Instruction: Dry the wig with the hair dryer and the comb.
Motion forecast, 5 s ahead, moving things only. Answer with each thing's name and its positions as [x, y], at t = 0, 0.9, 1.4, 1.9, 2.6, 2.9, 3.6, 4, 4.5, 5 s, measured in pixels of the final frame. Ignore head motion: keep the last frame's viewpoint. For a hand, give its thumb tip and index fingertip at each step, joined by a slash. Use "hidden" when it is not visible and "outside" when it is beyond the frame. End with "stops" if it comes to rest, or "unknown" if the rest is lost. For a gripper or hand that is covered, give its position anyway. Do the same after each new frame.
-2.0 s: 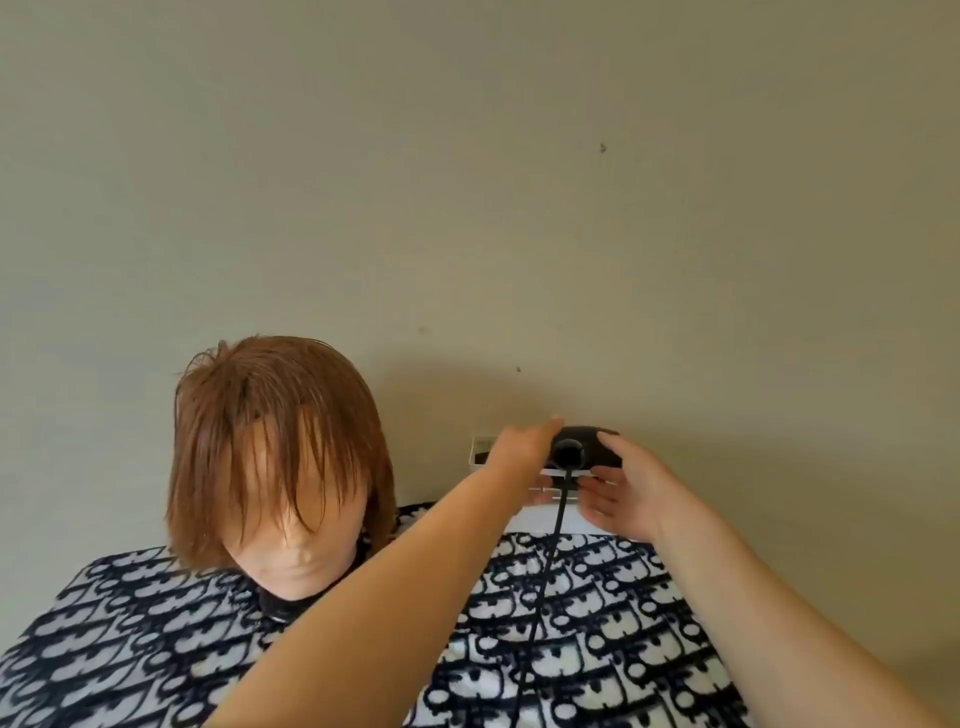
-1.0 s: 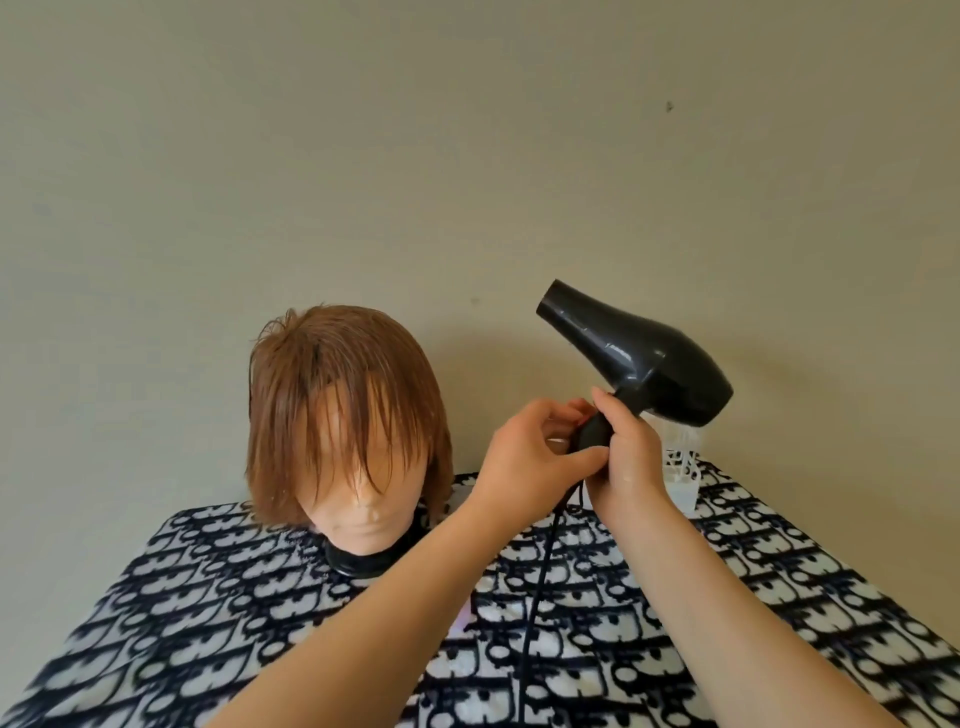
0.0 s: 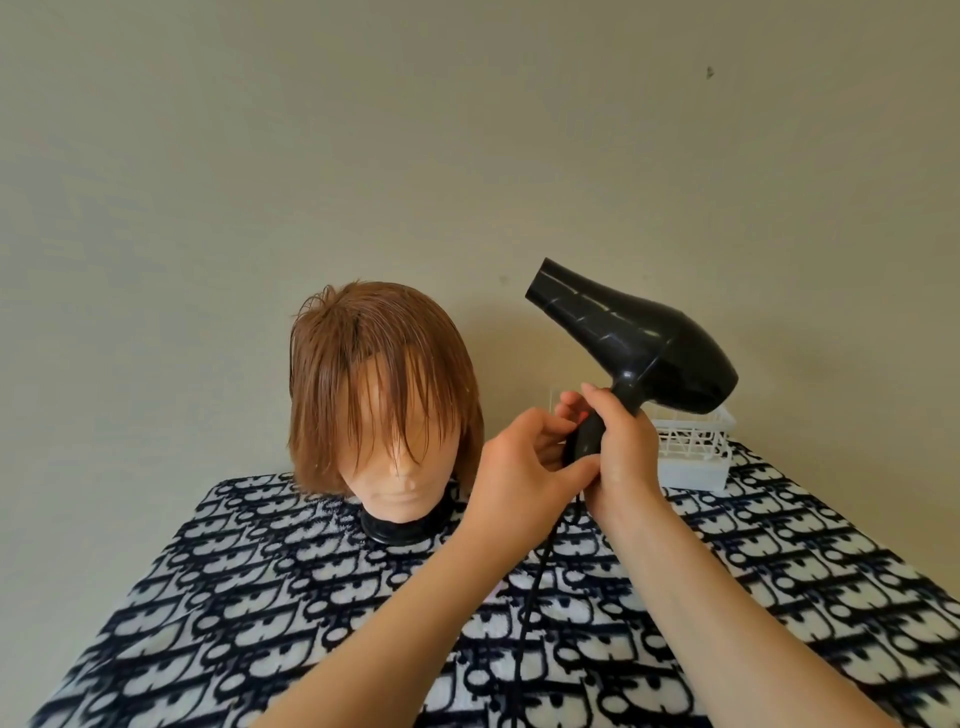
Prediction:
black hair dryer: [650, 347] [682, 340] [663, 305] [603, 306] [601, 302] [609, 295] [635, 315] [625, 294] [629, 295] [635, 314]
lilac plastic comb: [506, 546] [527, 489] [482, 373] [314, 250] [323, 262] [331, 262] [482, 489] [401, 390] [367, 206] [407, 229]
left hand: [597, 459]/[579, 432] [486, 535]/[486, 523] [465, 408]/[463, 415] [279, 311]/[285, 337] [269, 309]/[298, 348] [263, 296]/[277, 333] [449, 468]/[411, 487] [315, 414]/[296, 462] [410, 277]/[332, 278] [441, 312]/[386, 303]
right hand: [581, 389]/[571, 389] [616, 402]/[623, 395] [605, 365]/[614, 397] [559, 373]/[577, 428] [564, 371]/[585, 431] [570, 363]/[589, 428] [597, 381]/[619, 445] [585, 361]/[606, 418] [583, 359]/[603, 416] [594, 372]/[613, 424]

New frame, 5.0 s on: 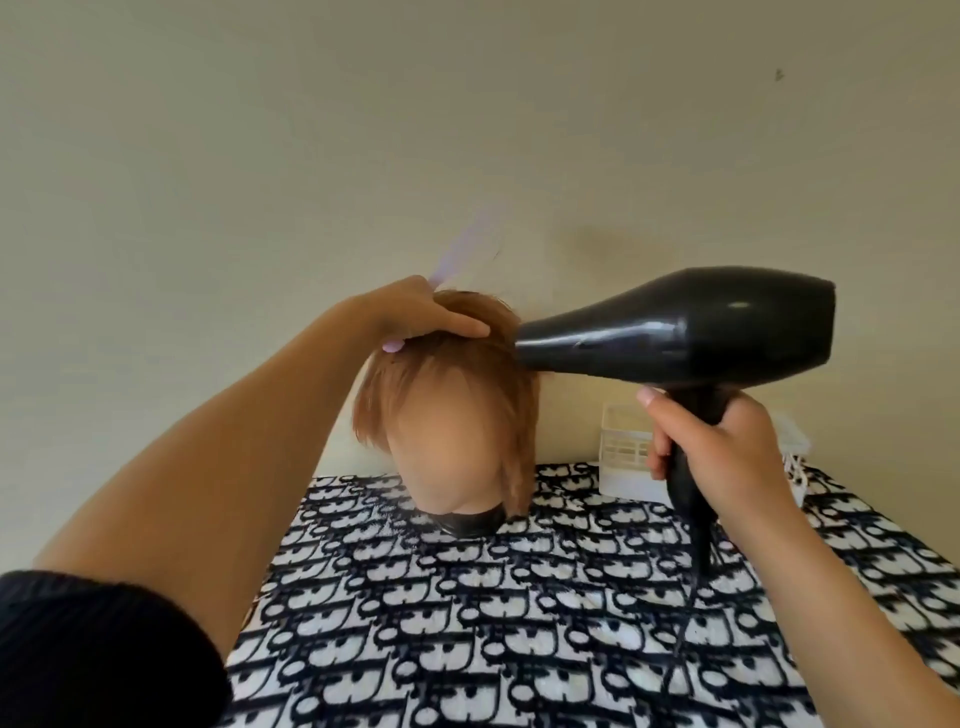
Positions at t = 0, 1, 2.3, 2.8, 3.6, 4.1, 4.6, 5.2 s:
black hair dryer: [690, 330] [662, 428] [693, 422] [673, 425] [664, 429] [662, 421] [683, 414] [668, 413]
lilac plastic comb: [461, 249] [450, 263] [499, 396] [510, 448] [496, 455] [391, 258] [461, 344] [507, 472]
left hand: [493, 327]/[441, 318] [460, 349]/[418, 332] [457, 432]/[440, 433] [396, 492]/[437, 466] [432, 472]/[427, 478] [356, 318]/[357, 341] [413, 374]/[398, 394] [448, 485]/[434, 495]
right hand: [647, 389]/[665, 443] [615, 469]/[619, 485] [641, 456]/[646, 503] [628, 464]/[637, 511] [626, 470]/[634, 514] [611, 459]/[614, 491] [622, 447]/[624, 476] [620, 459]/[624, 494]

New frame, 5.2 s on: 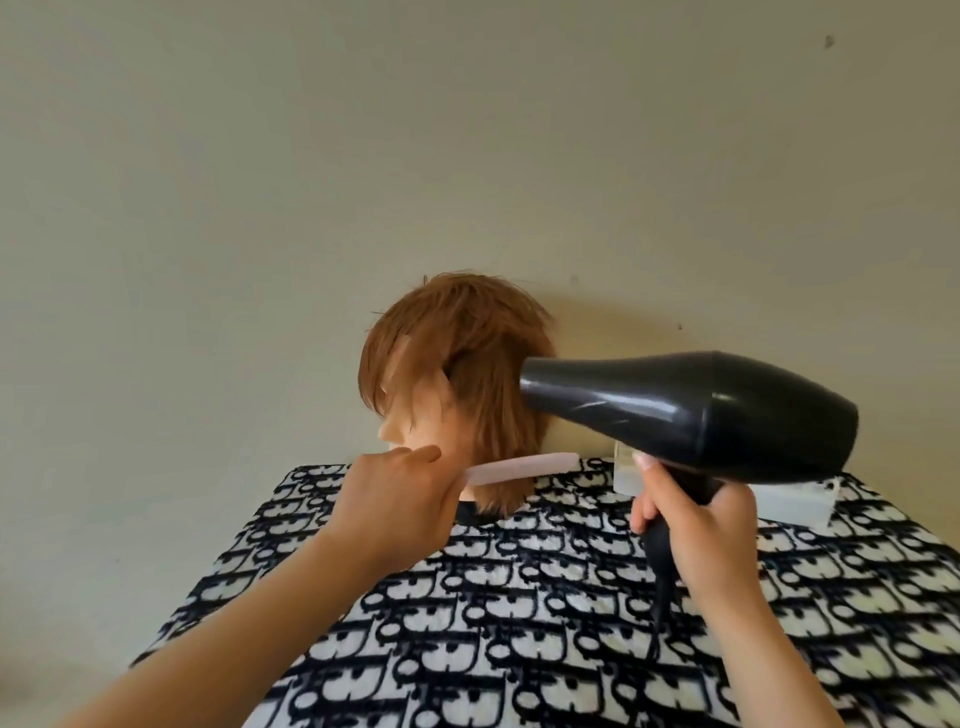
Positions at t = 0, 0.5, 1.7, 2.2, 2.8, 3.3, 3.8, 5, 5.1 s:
black hair dryer: [693, 411] [683, 418] [683, 423] [706, 243] [597, 152] [590, 156] [568, 146] [548, 167] [538, 174]
lilac plastic comb: [518, 468] [482, 336] [538, 522] [465, 278] [423, 268] [509, 387] [429, 343] [516, 424] [511, 417]
left hand: [455, 479]/[440, 489] [421, 374]/[409, 395] [451, 513]/[494, 492] [404, 335]/[397, 354] [382, 299]/[392, 307] [454, 381]/[437, 406] [361, 358]/[350, 388] [452, 424]/[441, 436] [447, 421]/[432, 436]
right hand: [639, 458]/[643, 496] [639, 463]/[646, 515] [644, 470]/[655, 528] [657, 318]/[675, 356] [589, 231]/[609, 260] [587, 237]/[613, 268] [564, 228]/[583, 256] [546, 251]/[567, 276] [544, 257]/[565, 273]

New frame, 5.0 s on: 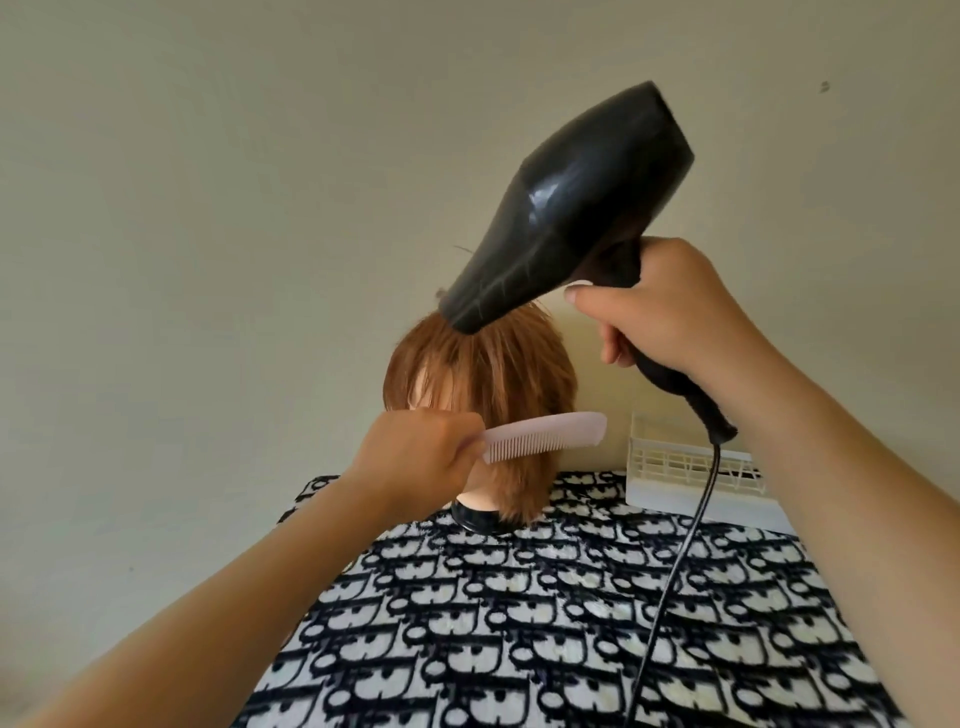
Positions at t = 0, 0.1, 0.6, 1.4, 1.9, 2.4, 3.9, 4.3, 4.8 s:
black hair dryer: [578, 203] [568, 208] [660, 192] [651, 238] [690, 251] [711, 310] [689, 405] [658, 421] [723, 291]
lilac plastic comb: [540, 435] [536, 429] [436, 298] [518, 410] [481, 341] [511, 233] [545, 268] [540, 272] [535, 266]
left hand: [480, 435]/[469, 446] [476, 432]/[462, 446] [386, 333]/[380, 359] [429, 433]/[435, 431] [423, 393]/[406, 414] [543, 299]/[483, 290] [531, 348]/[500, 320] [515, 353]/[492, 319] [491, 356]/[484, 319]
right hand: [574, 277]/[592, 300] [572, 282]/[590, 297] [634, 272]/[649, 301] [627, 312]/[650, 339] [655, 324]/[667, 349] [671, 369]/[682, 415] [659, 458]/[668, 487] [643, 474]/[655, 499] [676, 348]/[681, 386]

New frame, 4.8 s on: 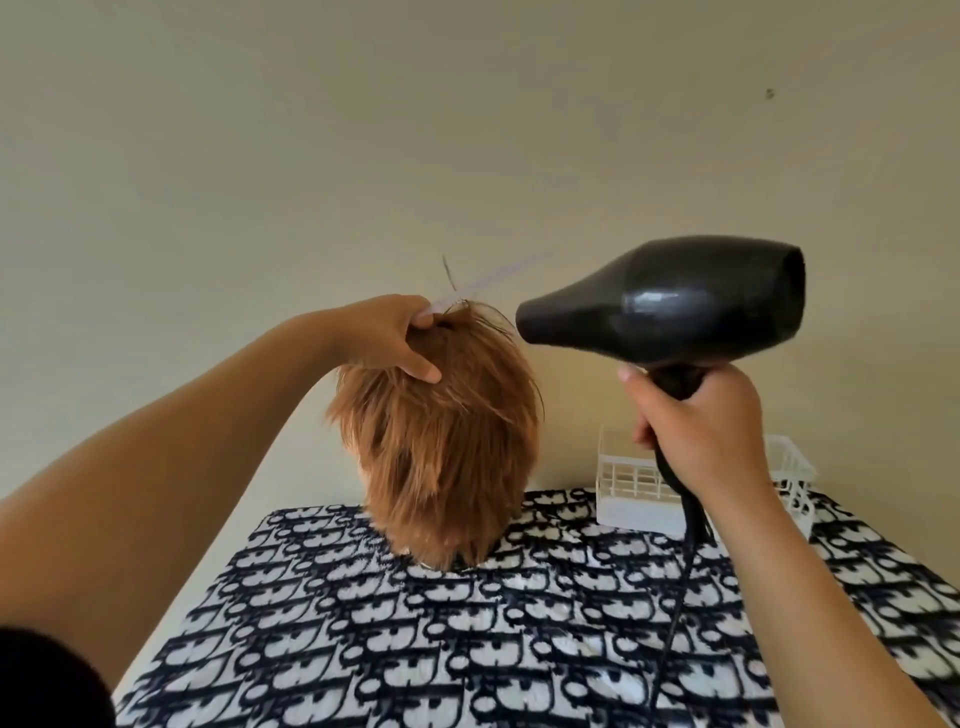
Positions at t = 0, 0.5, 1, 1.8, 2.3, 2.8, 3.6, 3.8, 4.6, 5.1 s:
black hair dryer: [672, 305] [622, 242] [636, 273] [676, 319] [643, 359] [688, 394] [646, 437] [664, 417] [639, 367] [664, 373]
lilac plastic comb: [485, 282] [412, 220] [438, 255] [486, 271] [455, 294] [474, 327] [435, 315] [401, 281] [524, 525] [507, 507]
mannequin head with brown wig: [438, 432] [438, 432] [438, 432] [442, 438] [426, 444] stops
left hand: [442, 378]/[434, 339] [424, 316]/[395, 319] [420, 317]/[386, 302] [492, 349]/[445, 334] [461, 365]/[424, 345] [439, 376]/[394, 372] [393, 387]/[396, 373] [365, 314]/[356, 351] [476, 522]/[450, 517] [435, 503]/[407, 525]
right hand: [628, 366]/[635, 406] [598, 316]/[612, 346] [613, 340]/[627, 370] [643, 384]/[653, 424] [619, 424]/[635, 470] [654, 462]/[672, 507] [623, 504]/[638, 529] [631, 484]/[649, 530] [620, 436]/[639, 482] [634, 444]/[650, 486]

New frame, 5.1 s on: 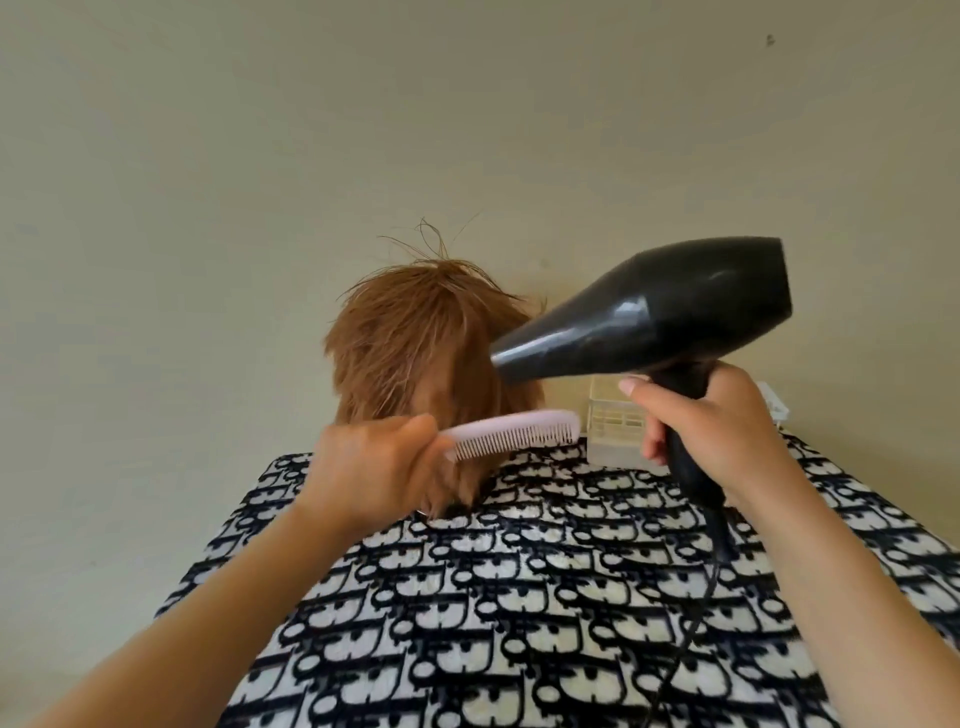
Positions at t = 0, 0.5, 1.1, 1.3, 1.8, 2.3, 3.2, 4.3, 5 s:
black hair dryer: [657, 311] [628, 348] [619, 277] [610, 291] [626, 309] [658, 314] [673, 253] [659, 225] [671, 259]
lilac plastic comb: [510, 435] [428, 288] [481, 399] [484, 409] [479, 407] [503, 464] [404, 182] [480, 197] [492, 221]
mannequin head with brown wig: [432, 381] [432, 381] [432, 381] [432, 381] [432, 381] [432, 381] [432, 381] [461, 370] [462, 377]
left hand: [445, 431]/[417, 453] [375, 314]/[351, 352] [429, 415]/[398, 435] [426, 421]/[400, 434] [424, 429]/[402, 445] [435, 472]/[424, 479] [405, 273]/[383, 269] [454, 298]/[451, 290] [501, 308]/[460, 296]
right hand: [627, 377]/[640, 413] [610, 412]/[626, 440] [595, 349]/[615, 394] [586, 362]/[606, 411] [603, 377]/[623, 425] [627, 384]/[655, 443] [635, 322]/[650, 356] [626, 301]/[646, 338] [630, 329]/[644, 367]

